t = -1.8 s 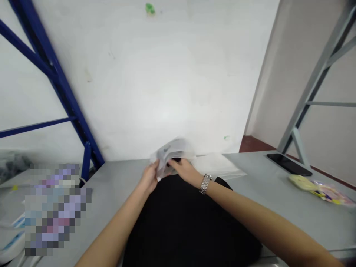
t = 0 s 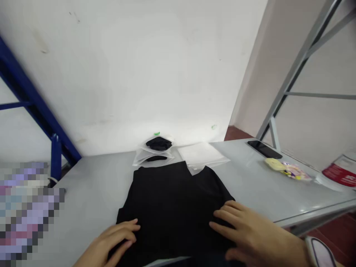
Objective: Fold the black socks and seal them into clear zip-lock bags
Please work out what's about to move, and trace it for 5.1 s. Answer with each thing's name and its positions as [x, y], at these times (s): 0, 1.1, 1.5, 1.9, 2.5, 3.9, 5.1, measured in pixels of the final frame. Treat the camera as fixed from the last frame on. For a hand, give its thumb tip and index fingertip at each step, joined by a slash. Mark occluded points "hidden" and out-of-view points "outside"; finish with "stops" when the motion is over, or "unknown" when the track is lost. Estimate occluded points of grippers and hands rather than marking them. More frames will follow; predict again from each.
black fabric garment: [175, 215] [171, 209] [176, 211] [171, 197] [172, 203] [141, 193] [189, 160]
left hand: [129, 243]/[137, 239] [117, 211]/[124, 209] [129, 192]/[135, 190] [141, 175]/[142, 168] [137, 229]/[143, 206] [132, 212]/[128, 200] [178, 155]/[173, 155]
right hand: [224, 250]/[209, 224] [223, 227]/[211, 221] [208, 182]/[207, 186] [184, 165]/[183, 160] [205, 216]/[199, 205] [162, 207]/[153, 201] [201, 146]/[192, 141]

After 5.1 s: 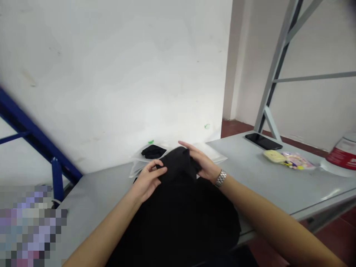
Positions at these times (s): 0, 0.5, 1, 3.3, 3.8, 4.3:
black fabric garment: [178, 167] [212, 137] [200, 154] [151, 146] stops
black fabric garment: hidden [179, 214] [179, 214] [176, 225] [174, 229] [175, 216]
clear zip-lock bag: [209, 153] [196, 157] [189, 159] [150, 145] stops
left hand: [165, 165]/[161, 165] [196, 159]/[192, 155] [185, 149]/[187, 151] unknown
right hand: [188, 151]/[179, 148] [215, 135]/[215, 133] [200, 151]/[203, 152] [240, 247]/[212, 239] [206, 191]/[206, 191] [198, 185]/[197, 182]

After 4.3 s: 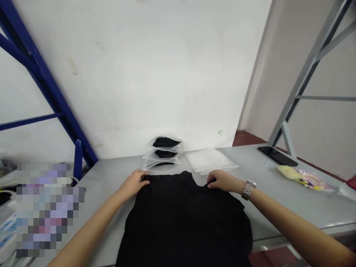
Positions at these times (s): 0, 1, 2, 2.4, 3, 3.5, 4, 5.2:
black fabric garment: [181, 211] [187, 213] [154, 206] [169, 189] [200, 169] [206, 153] [227, 148] [219, 161]
clear zip-lock bag: [210, 160] [210, 160] [210, 160] [210, 160] [210, 160] [207, 160] [204, 160] [218, 157]
left hand: [149, 178]/[149, 174] [169, 241]/[170, 207] [168, 243]/[166, 218] [146, 196]/[149, 187] [197, 171]/[192, 155] [204, 152]/[196, 147] [213, 170]/[211, 169] [220, 178]/[226, 175]
right hand: [208, 185]/[207, 183] [243, 224]/[224, 209] [167, 221]/[152, 209] [188, 178]/[179, 170] [206, 166]/[199, 163] [223, 147]/[214, 140] [231, 143]/[229, 141] [217, 155]/[216, 154]

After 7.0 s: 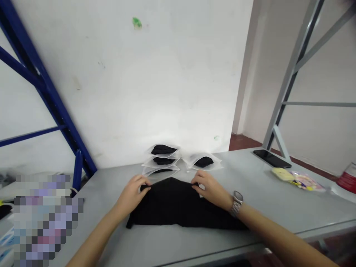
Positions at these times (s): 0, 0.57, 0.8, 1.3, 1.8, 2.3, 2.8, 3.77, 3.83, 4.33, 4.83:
black fabric garment: [178, 204] [180, 213] [171, 213] [164, 230] [191, 239] [194, 197] [202, 165] [196, 233] [195, 235] [206, 231] [201, 232]
clear zip-lock bag: hidden hidden hidden hidden hidden hidden [188, 162] [182, 191] [183, 192] [181, 203] [191, 209]
left hand: [148, 188]/[150, 189] [165, 243]/[165, 213] [168, 253]/[170, 219] outside/[153, 248] [186, 246]/[185, 211] [195, 202]/[193, 188] [201, 172]/[199, 167] [175, 224]/[182, 212] [174, 224]/[180, 212] [182, 234]/[190, 222] [201, 248]/[208, 236]
right hand: [194, 187]/[191, 187] [238, 208]/[224, 201] [202, 187]/[191, 183] outside/[173, 249] outside [196, 203]/[184, 183] [206, 160]/[203, 158] [202, 219]/[195, 202] [201, 222]/[195, 200] [206, 213]/[201, 206] unknown

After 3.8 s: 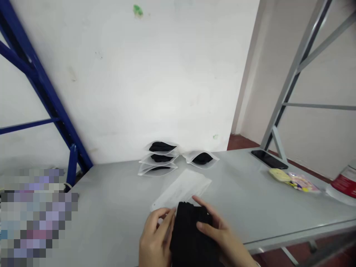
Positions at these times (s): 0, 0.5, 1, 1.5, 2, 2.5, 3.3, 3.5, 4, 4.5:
black fabric garment: [192, 234] [202, 230] [197, 231] [193, 232] [186, 216] [191, 209] [166, 217] [166, 218] [164, 218] [172, 225]
clear zip-lock bag: [181, 191] [179, 201] [189, 208] [168, 198] [152, 196] [215, 149] [197, 154] stops
left hand: [171, 223]/[177, 210] [178, 233]/[187, 221] [198, 247]/[205, 235] [156, 221]/[159, 206] [143, 221]/[148, 203] [192, 221]/[187, 200] [148, 227]/[142, 207] [150, 222]/[152, 214] [109, 209]/[110, 203] [141, 191]/[139, 180]
right hand: [199, 222]/[192, 199] [203, 212]/[198, 205] unknown

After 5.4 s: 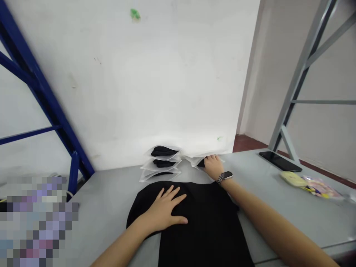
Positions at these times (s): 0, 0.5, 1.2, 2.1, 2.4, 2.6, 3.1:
black fabric garment: [204, 162] [205, 158] [222, 153] [197, 169] [176, 188] [178, 191] [179, 198]
clear zip-lock bag: [202, 161] [204, 157] [204, 150] [205, 160] [205, 164] stops
left hand: [187, 224]/[188, 195] [187, 221]/[186, 195] [186, 220]/[185, 196] [183, 198]/[178, 180] [178, 192]/[168, 179] [180, 195]/[173, 181] [152, 195]/[157, 195]
right hand: [206, 164]/[204, 161] [208, 160]/[207, 158] [225, 152]/[227, 152] [206, 163]/[204, 159] [184, 193]/[186, 193] [183, 208]/[180, 192] [210, 187]/[217, 191]

